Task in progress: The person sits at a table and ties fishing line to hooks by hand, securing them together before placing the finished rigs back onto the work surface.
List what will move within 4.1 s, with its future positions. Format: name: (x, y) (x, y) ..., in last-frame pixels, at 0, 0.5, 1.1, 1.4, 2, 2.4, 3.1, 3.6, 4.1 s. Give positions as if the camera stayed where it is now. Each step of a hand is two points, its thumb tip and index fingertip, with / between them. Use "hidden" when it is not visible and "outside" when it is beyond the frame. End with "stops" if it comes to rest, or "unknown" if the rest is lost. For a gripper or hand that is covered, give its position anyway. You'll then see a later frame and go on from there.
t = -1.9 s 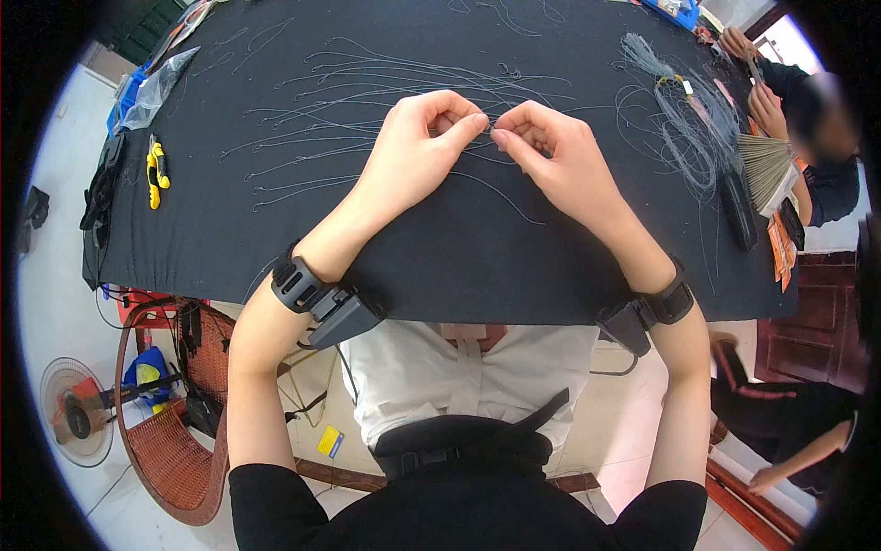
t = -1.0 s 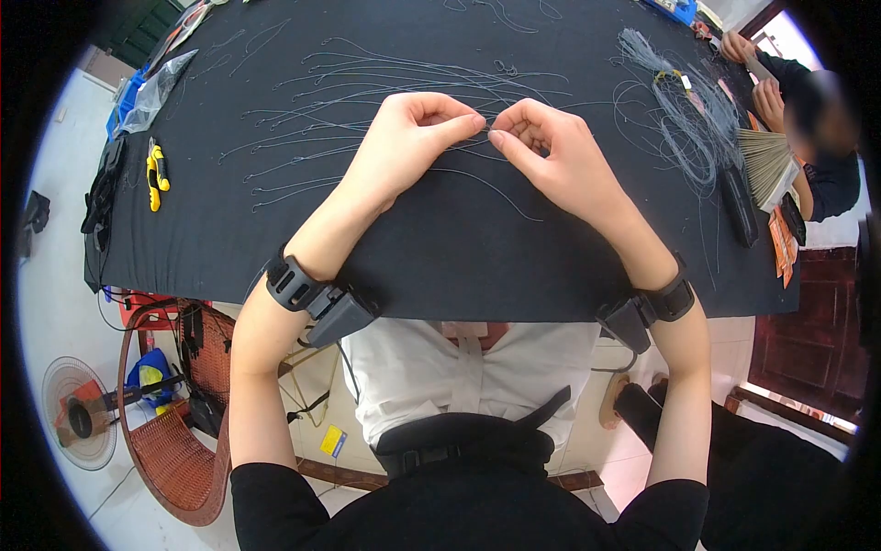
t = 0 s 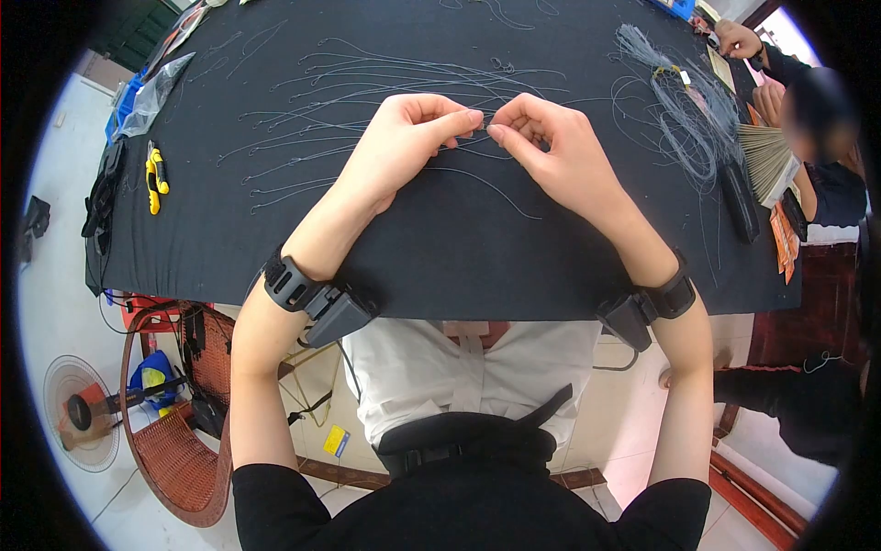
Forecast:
thin gray fishing line: (486, 124) (488, 128) (489, 121) (490, 116) (482, 116) (488, 118) (495, 117) (492, 121) (521, 139)
left hand: (477, 116)/(479, 125) (484, 125)/(479, 128) (481, 119)/(478, 120) (480, 113)/(481, 117) (470, 101)/(473, 121) (482, 107)/(477, 101) (475, 116)/(475, 115) (479, 109)/(476, 115) (508, 149)/(502, 140)
right hand: (496, 132)/(501, 131) (494, 136)/(498, 131) (495, 130)/(499, 124) (499, 124)/(501, 121) (500, 127)/(503, 123) (497, 130)/(500, 125) (515, 117)/(506, 110) (500, 132)/(493, 109) (478, 167)/(453, 165)

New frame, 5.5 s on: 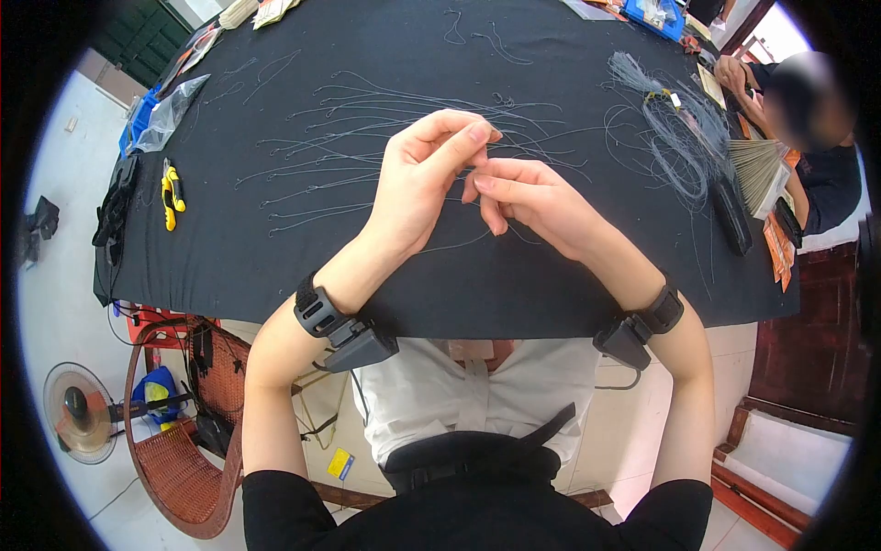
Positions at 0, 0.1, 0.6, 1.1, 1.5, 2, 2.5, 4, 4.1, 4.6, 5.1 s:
thin gray fishing line: (493, 227) (494, 229) (495, 204) (512, 115) (514, 113) (514, 119) (514, 163) (492, 155) (492, 159) (512, 164) (501, 159)
left hand: (479, 130)/(491, 134) (484, 131)/(496, 137) (460, 114)/(469, 113) (433, 103)/(434, 104) (426, 104)/(422, 108) (423, 108)/(418, 110) (485, 163)/(492, 152) (475, 148)/(480, 141) (477, 150)/(481, 143) (492, 179)/(498, 171) (492, 167)/(494, 158)
right hand: (481, 172)/(464, 196) (481, 174)/(464, 201) (540, 121)/(525, 141) (616, 93)/(604, 74) (621, 95)/(625, 86) (619, 94)/(624, 85) (544, 148)/(517, 92) (499, 174)/(503, 183) (499, 182)/(505, 189) (519, 154)/(522, 164) (503, 167)/(502, 174)

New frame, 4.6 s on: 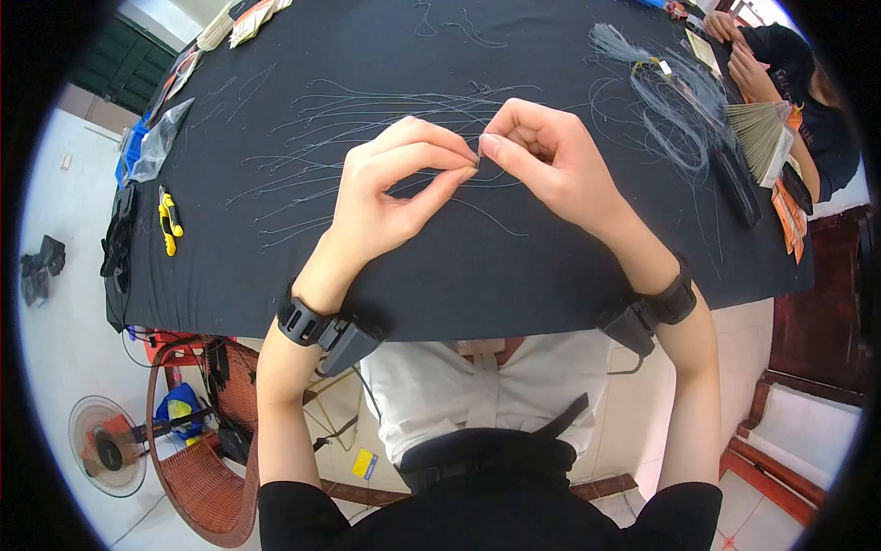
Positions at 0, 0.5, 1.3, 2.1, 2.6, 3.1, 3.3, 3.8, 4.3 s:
thin gray fishing line: (480, 156) (468, 151) (467, 158) (488, 175) (465, 160) (470, 170) (487, 189) (497, 193) (500, 194)
small dark fishing hook: (476, 165) (466, 153) (466, 152) (480, 165) hidden hidden hidden (488, 182) (486, 181)
left hand: (460, 174)/(464, 165) (457, 162)/(457, 152) (449, 160)/(457, 148) (467, 175)/(468, 165) (453, 148)/(456, 148) (461, 171)/(467, 165) (468, 177)/(473, 173) (471, 189)/(479, 181) (470, 187)/(475, 181)
right hand: (486, 144)/(492, 153) (471, 160)/(473, 167) (475, 175)/(483, 185) (499, 133)/(490, 160) (476, 180)/(482, 184) (479, 177)/(485, 183) (487, 158)/(486, 168) (498, 134)/(493, 163) (493, 141)/(483, 169)

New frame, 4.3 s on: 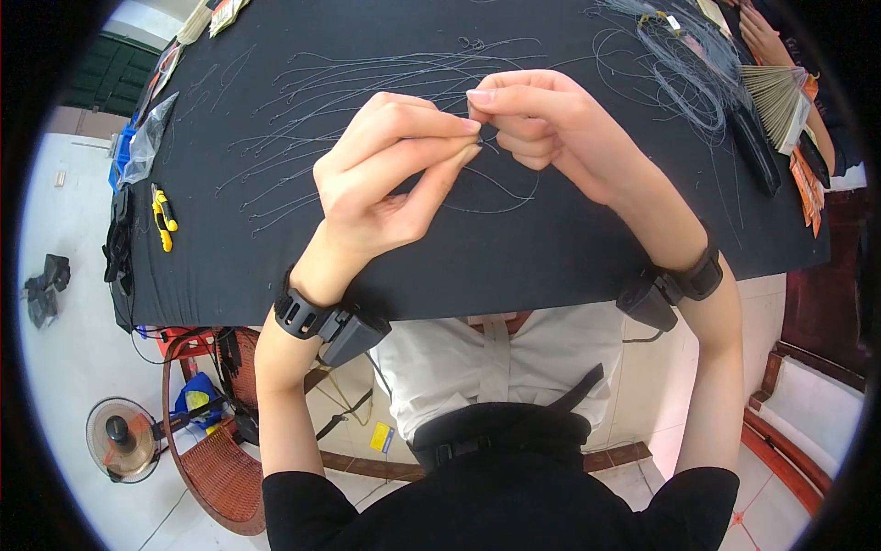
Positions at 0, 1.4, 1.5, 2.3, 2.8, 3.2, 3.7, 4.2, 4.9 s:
thin gray fishing line: (496, 154) (488, 138) (482, 129) (459, 70) (517, 81) (524, 81) (460, 94) (465, 102) (468, 105)
small dark fishing hook: (479, 141) (466, 120) (457, 107) hidden hidden hidden hidden hidden hidden
left hand: (461, 149)/(464, 141) (449, 129)/(453, 119) (442, 119)/(445, 113) (394, 73)/(411, 72) (422, 92)/(434, 95) (428, 91)/(438, 94) (441, 99)/(452, 96) (453, 110)/(461, 102) (461, 120)/(460, 97)
right hand: (484, 94)/(475, 127) (498, 79)/(483, 110) (498, 79)/(485, 108) (511, 51)/(496, 66) (625, 16)/(607, 9) (633, 16)/(615, 12) (477, 76)/(471, 101) (471, 93)/(468, 111) (468, 95)/(476, 113)

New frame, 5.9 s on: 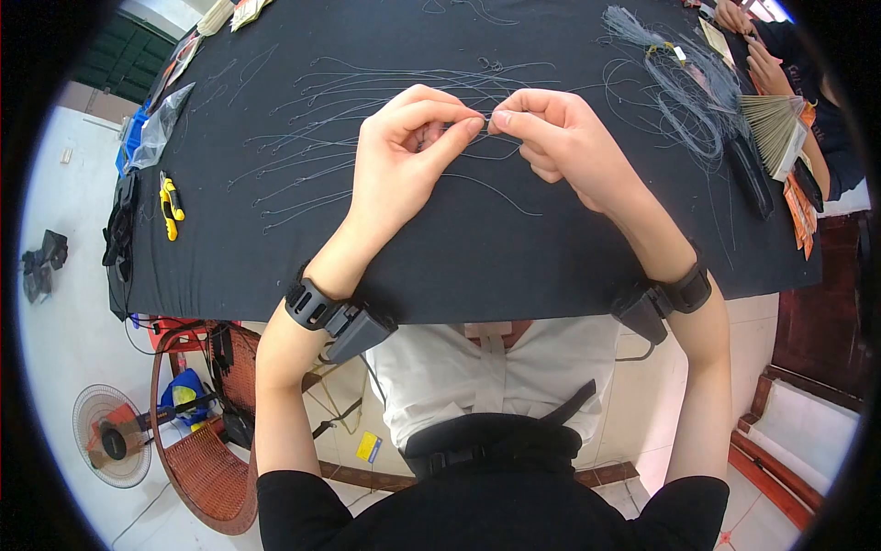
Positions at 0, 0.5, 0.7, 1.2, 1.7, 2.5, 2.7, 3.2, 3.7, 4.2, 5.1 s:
thin gray fishing line: (487, 118) (488, 120) (486, 116) (486, 121) (486, 123) (482, 120) (475, 115) (487, 130) (488, 130) (470, 129) (497, 137)
small dark fishing hook: hidden hidden hidden (477, 119) (481, 123) (477, 121) (466, 111) (485, 132) (489, 136) (464, 111) (496, 145)
left hand: (475, 127)/(475, 122) (475, 128)/(474, 122) (470, 123)/(470, 115) (459, 124)/(468, 112) (460, 128)/(469, 114) (459, 132)/(464, 120) (456, 122)/(457, 112) (470, 140)/(472, 132) (473, 144)/(479, 135) (456, 121)/(457, 114) (481, 154)/(488, 145)
right hand: (496, 117)/(492, 132) (500, 119)/(491, 133) (506, 104)/(501, 124) (510, 101)/(500, 124) (503, 120)/(490, 135) (498, 122)/(492, 131) (493, 126)/(494, 132) (499, 128)/(504, 134) (492, 125)/(489, 128) (481, 144)/(484, 154) (507, 113)/(497, 135)

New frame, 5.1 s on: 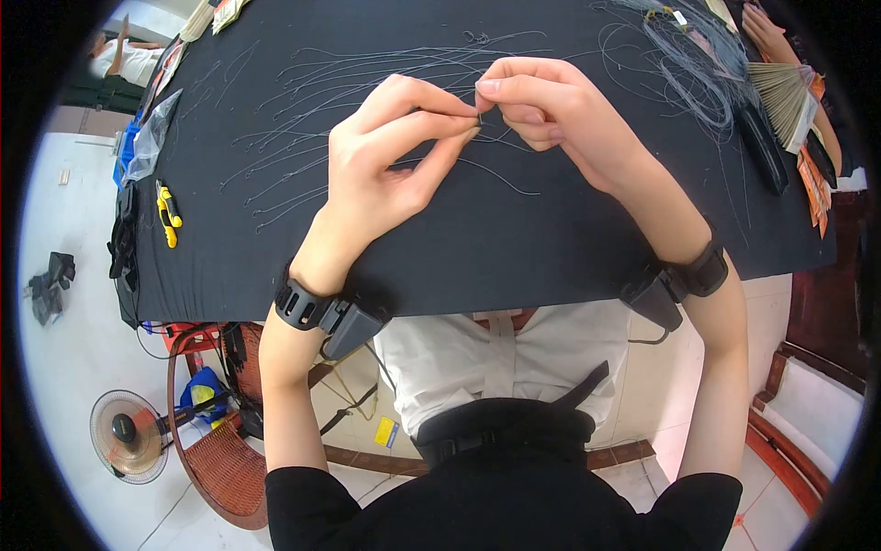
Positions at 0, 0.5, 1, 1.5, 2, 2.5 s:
thin gray fishing line: (479, 113) (480, 104) (480, 111) (483, 115) (451, 108) (462, 109)
left hand: (464, 133)/(468, 123) (464, 133)/(466, 125) (464, 136)/(469, 125) (469, 139)/(474, 127) (434, 103)/(434, 94) (451, 117)/(457, 109)
right hand: (488, 86)/(480, 111) (492, 86)/(488, 110) (492, 91)/(481, 112) (480, 100)/(474, 125) (463, 117)/(460, 140) (472, 106)/(466, 125)

